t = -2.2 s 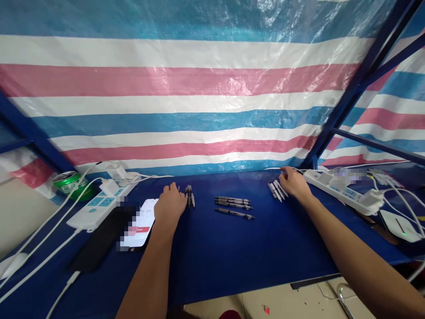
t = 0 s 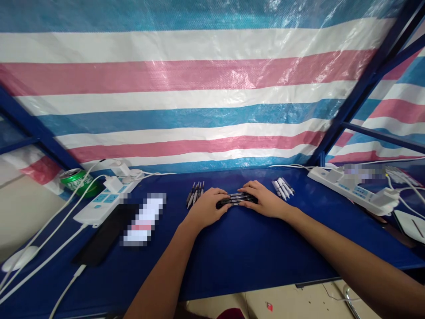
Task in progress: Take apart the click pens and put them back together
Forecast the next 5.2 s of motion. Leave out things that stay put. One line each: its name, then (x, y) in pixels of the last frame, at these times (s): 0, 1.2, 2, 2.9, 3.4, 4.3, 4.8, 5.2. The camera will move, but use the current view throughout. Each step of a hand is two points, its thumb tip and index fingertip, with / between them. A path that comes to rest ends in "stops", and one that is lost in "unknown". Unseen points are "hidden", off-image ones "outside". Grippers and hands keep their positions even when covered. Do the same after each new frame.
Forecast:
black pen grip section with refill: (227, 197) (230, 192) (228, 193) (228, 191) (224, 188) (199, 193) (185, 196) (185, 196)
clear pen barrel: (242, 195) (242, 192) (242, 193) (246, 190) (250, 184) (281, 166) (288, 182) hidden
left hand: (230, 206)/(232, 200) (228, 199)/(231, 199) (229, 196)/(230, 195) (227, 197)/(230, 193) (221, 193)/(225, 188) (186, 190)/(185, 187) (224, 197)/(229, 195) (225, 199)/(231, 197)
right hand: (242, 206)/(236, 192) (244, 197)/(238, 192) (245, 192)/(242, 189) (245, 194)/(244, 190) (249, 187)/(249, 181) (277, 169)/(275, 162) (288, 177)/(287, 176) (271, 175)/(268, 174)

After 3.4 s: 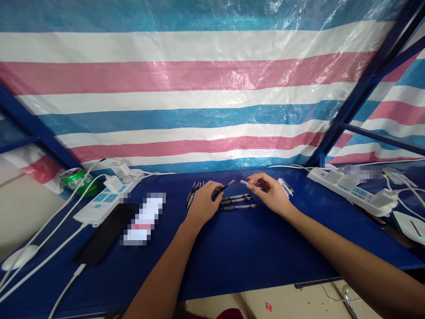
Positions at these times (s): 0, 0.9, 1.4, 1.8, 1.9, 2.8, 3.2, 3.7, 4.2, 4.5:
black pen grip section with refill: (224, 188) (199, 193) (185, 196) stops
clear pen barrel: (250, 184) (281, 166) (288, 183) hidden hidden hidden hidden hidden hidden hidden
left hand: (221, 193)/(225, 188) (186, 190)/(186, 187) (224, 197)/(229, 196) (225, 199)/(231, 197) (226, 199)/(232, 197) (230, 197)/(233, 195) (229, 196)/(232, 194) stops
right hand: (249, 187)/(249, 181) (277, 169)/(275, 162) (288, 177)/(286, 176) (271, 176)/(267, 174) (255, 186)/(250, 184) (244, 197)/(241, 192) stops

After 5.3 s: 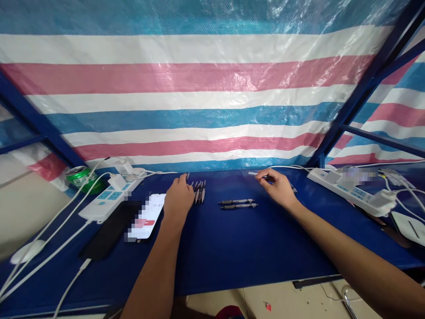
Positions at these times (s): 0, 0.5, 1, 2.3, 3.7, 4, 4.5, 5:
black pen grip section with refill: (187, 179) (184, 185) (184, 195) stops
clear pen barrel: (259, 175) (282, 167) (291, 182) hidden hidden hidden hidden hidden
black pen grip section with refill: (226, 203) (226, 203) (229, 201) (228, 193) (229, 192) (229, 192) (227, 188) (211, 185)
clear pen barrel: (244, 201) (244, 201) (245, 201) (243, 192) (244, 191) (246, 191) (252, 185) (252, 183)
left hand: (188, 185)/(188, 176) (188, 187)/(187, 187) (233, 203)/(236, 200) (228, 195)/(234, 190) (231, 194)/(235, 193) (230, 194)/(234, 193) (226, 191)/(233, 188) (213, 188)/(213, 177)
right hand: (260, 179)/(258, 179) (282, 172)/(281, 170) (293, 180)/(297, 180) (280, 176)/(281, 180) (247, 189)/(243, 189) (245, 192)/(242, 191) (248, 188)/(248, 185) (250, 185)/(250, 183)

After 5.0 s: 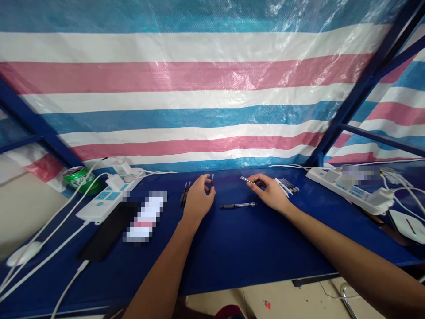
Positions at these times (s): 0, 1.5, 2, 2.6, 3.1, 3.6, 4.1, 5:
clear pen barrel: (251, 182) (285, 175) hidden hidden hidden hidden hidden hidden
black pen grip section with refill: (228, 206) (227, 193) (228, 195) (227, 194) (223, 183) (206, 187) stops
clear pen barrel: (246, 205) (245, 192) (246, 193) (246, 192) (259, 176) (255, 181) (282, 164) (287, 178)
left hand: (212, 188)/(212, 177) (229, 196)/(234, 191) (230, 196)/(236, 195) (229, 196)/(235, 195) (220, 189)/(226, 183) (211, 187)/(206, 178) (208, 189)/(209, 180) (209, 185)/(210, 179)
right hand: (249, 184)/(249, 183) (278, 173)/(280, 175) (241, 196)/(238, 195) (241, 196)/(239, 192) (258, 179)/(257, 179) (252, 183)/(254, 183) (276, 165)/(276, 160) (284, 172)/(281, 175)

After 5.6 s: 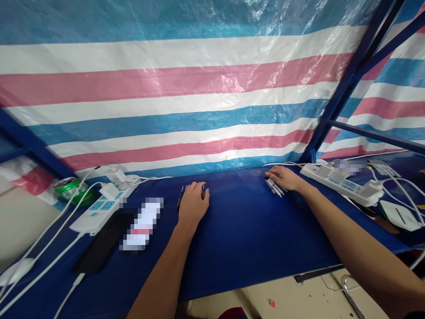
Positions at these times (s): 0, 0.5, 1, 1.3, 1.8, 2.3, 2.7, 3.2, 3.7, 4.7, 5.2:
black pen grip section with refill: (203, 191) (198, 190) (203, 196) (203, 196) (203, 196) (203, 196) (203, 196) (207, 195) (212, 193) (224, 193) (220, 197)
clear pen barrel: hidden hidden hidden hidden hidden hidden hidden (292, 173) (288, 177) (244, 189) (237, 197)
left hand: (206, 189)/(206, 185) (201, 188)/(200, 183) (196, 186)/(195, 180) (186, 183)/(184, 178) (184, 188)/(183, 181) (178, 192)/(179, 186) (191, 187)/(190, 191) (212, 198)/(211, 200) (211, 196)/(213, 190) (221, 194)/(228, 192) (227, 197)/(230, 192)
right hand: (267, 174)/(268, 179) (268, 175)/(268, 179) (267, 173)/(269, 182) (269, 172)/(271, 182) (268, 173)/(267, 175) (280, 163)/(278, 163) (281, 161)/(281, 162) (288, 171)/(288, 171) (290, 176)/(288, 177) (243, 193)/(238, 190) (237, 202)/(233, 199)

